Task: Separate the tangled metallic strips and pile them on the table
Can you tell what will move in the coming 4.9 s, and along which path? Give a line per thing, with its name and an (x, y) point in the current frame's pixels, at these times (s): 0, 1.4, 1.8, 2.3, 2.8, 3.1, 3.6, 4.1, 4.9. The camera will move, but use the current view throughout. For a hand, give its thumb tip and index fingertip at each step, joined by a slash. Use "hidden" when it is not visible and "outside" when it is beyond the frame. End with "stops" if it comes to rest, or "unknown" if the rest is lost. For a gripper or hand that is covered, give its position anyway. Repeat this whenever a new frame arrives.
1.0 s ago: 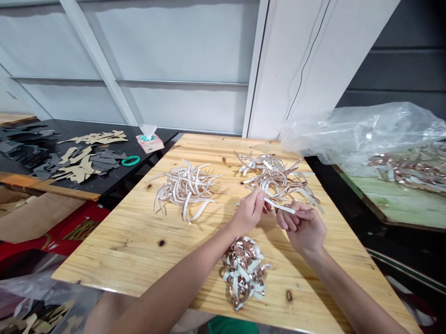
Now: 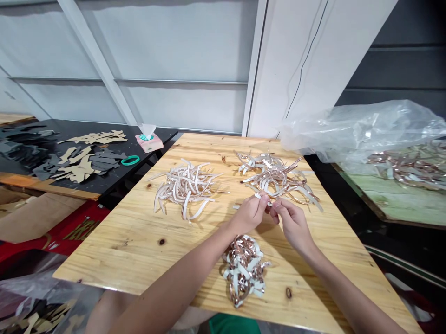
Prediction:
white and rose-gold metallic strip: (267, 202) (262, 199) (258, 201) (260, 201) (263, 201) (264, 198) (260, 198) (261, 203) (257, 198)
left hand: (270, 197)/(270, 212) (259, 191)/(264, 206) (275, 201)/(268, 211) (272, 197)/(269, 212) (270, 195)/(266, 209) (265, 192)/(262, 207) (263, 193)/(265, 207) (275, 202)/(271, 214) (269, 196)/(269, 211)
right hand: (275, 203)/(277, 218) (267, 205)/(269, 219) (268, 208)/(269, 221) (275, 206)/(280, 221) (283, 201)/(290, 216) (294, 199)/(300, 213) (277, 199)/(273, 211) (274, 205)/(275, 219) (293, 201)/(297, 212)

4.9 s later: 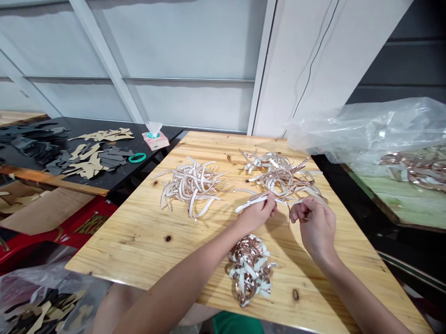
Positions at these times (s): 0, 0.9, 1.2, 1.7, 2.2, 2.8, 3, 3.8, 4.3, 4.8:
white and rose-gold metallic strip: (263, 198) (266, 201) (269, 200) (274, 201) (275, 201) (275, 194) (270, 196) (267, 193) (263, 188) (272, 188)
left hand: (277, 196)/(276, 210) (275, 198)/(274, 212) (284, 203)/(281, 217) (287, 205)/(281, 219) (283, 200)/(277, 220) (270, 189)/(275, 209) (282, 197)/(279, 212) (274, 192)/(273, 209) (274, 190)/(270, 204) (280, 203)/(274, 215)
right hand: (302, 201)/(305, 213) (278, 206)/(278, 218) (282, 207)/(281, 219) (287, 208)/(292, 219) (298, 207)/(304, 217) (314, 206)/(314, 209) (295, 207)/(290, 202) (295, 206)/(293, 211) (286, 213)/(290, 205) (300, 196)/(284, 206)

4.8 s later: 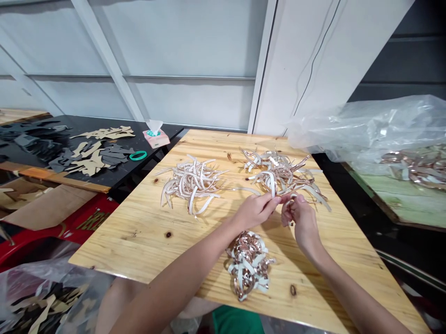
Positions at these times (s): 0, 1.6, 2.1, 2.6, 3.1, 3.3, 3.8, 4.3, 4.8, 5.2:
white and rose-gold metallic strip: (270, 186) (203, 171) hidden hidden hidden hidden hidden hidden hidden hidden
white and rose-gold metallic strip: hidden hidden (255, 187) (251, 186) (247, 184) (246, 183) (248, 182) (258, 193) (262, 191) (265, 193)
left hand: (279, 200)/(272, 212) (210, 159)/(227, 175) (247, 180)/(248, 203) unknown
right hand: (299, 194)/(282, 203) (259, 208)/(252, 197) (253, 203)/(259, 211) unknown

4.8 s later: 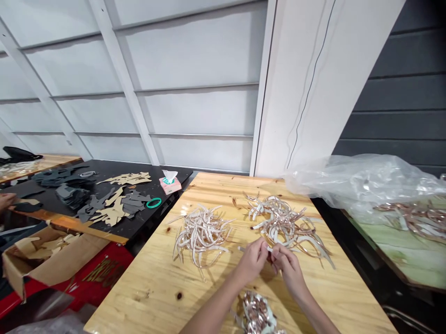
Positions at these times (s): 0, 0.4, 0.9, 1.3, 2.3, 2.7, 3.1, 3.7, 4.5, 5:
left hand: (268, 244)/(268, 256) (268, 244)/(268, 256) (265, 238)/(265, 251) (275, 250)/(270, 255) (267, 245)/(266, 258) (269, 245)/(267, 256) (264, 239)/(266, 253) (257, 234)/(262, 248) (268, 242)/(268, 256) (263, 234)/(259, 247)
right hand: (273, 250)/(274, 262) (277, 245)/(273, 261) (273, 247)/(271, 258) (274, 246)/(276, 257) (270, 248)/(272, 261) (268, 250)/(270, 262) (268, 251)/(270, 262) (283, 244)/(267, 256) (273, 249)/(273, 259) (283, 244)/(288, 256)

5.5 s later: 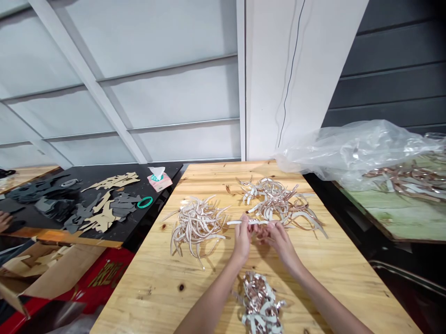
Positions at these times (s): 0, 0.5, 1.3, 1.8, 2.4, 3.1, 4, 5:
white and rose-gold metallic strip: (251, 222) (253, 231) (253, 224) (253, 229) (256, 227) (258, 227) (256, 228) (245, 220)
left hand: (247, 216)/(251, 229) (265, 225)/(268, 239) (251, 218)/(256, 232) (254, 222)/(262, 236) (265, 225)/(267, 237) (260, 221)/(269, 237) (262, 224)/(264, 235) (250, 215)/(252, 229)
right hand: (269, 224)/(267, 230) (263, 232)/(266, 240) (279, 218)/(271, 224) (269, 226)/(267, 236) (265, 234)/(266, 239) (275, 221)/(281, 235) (264, 228)/(266, 236) (298, 211)/(295, 224)

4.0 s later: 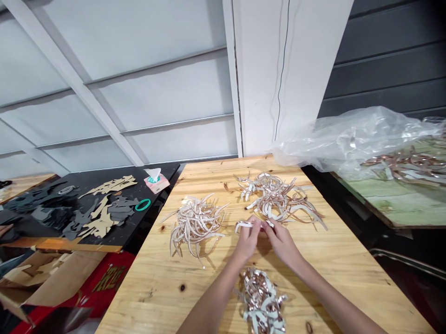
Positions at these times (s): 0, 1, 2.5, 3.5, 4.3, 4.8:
white and rose-gold metallic strip: (254, 225) (243, 217) (231, 224) (223, 231) stops
left hand: (259, 220)/(262, 231) (247, 211)/(250, 226) (244, 214)/(251, 226) (259, 225)/(259, 232) (264, 229)/(268, 217) (269, 231)/(272, 226)
right hand: (262, 224)/(264, 232) (294, 205)/(292, 219) (249, 274)/(264, 289) (274, 217)/(273, 214) (275, 220)/(276, 222) (296, 217)/(294, 218)

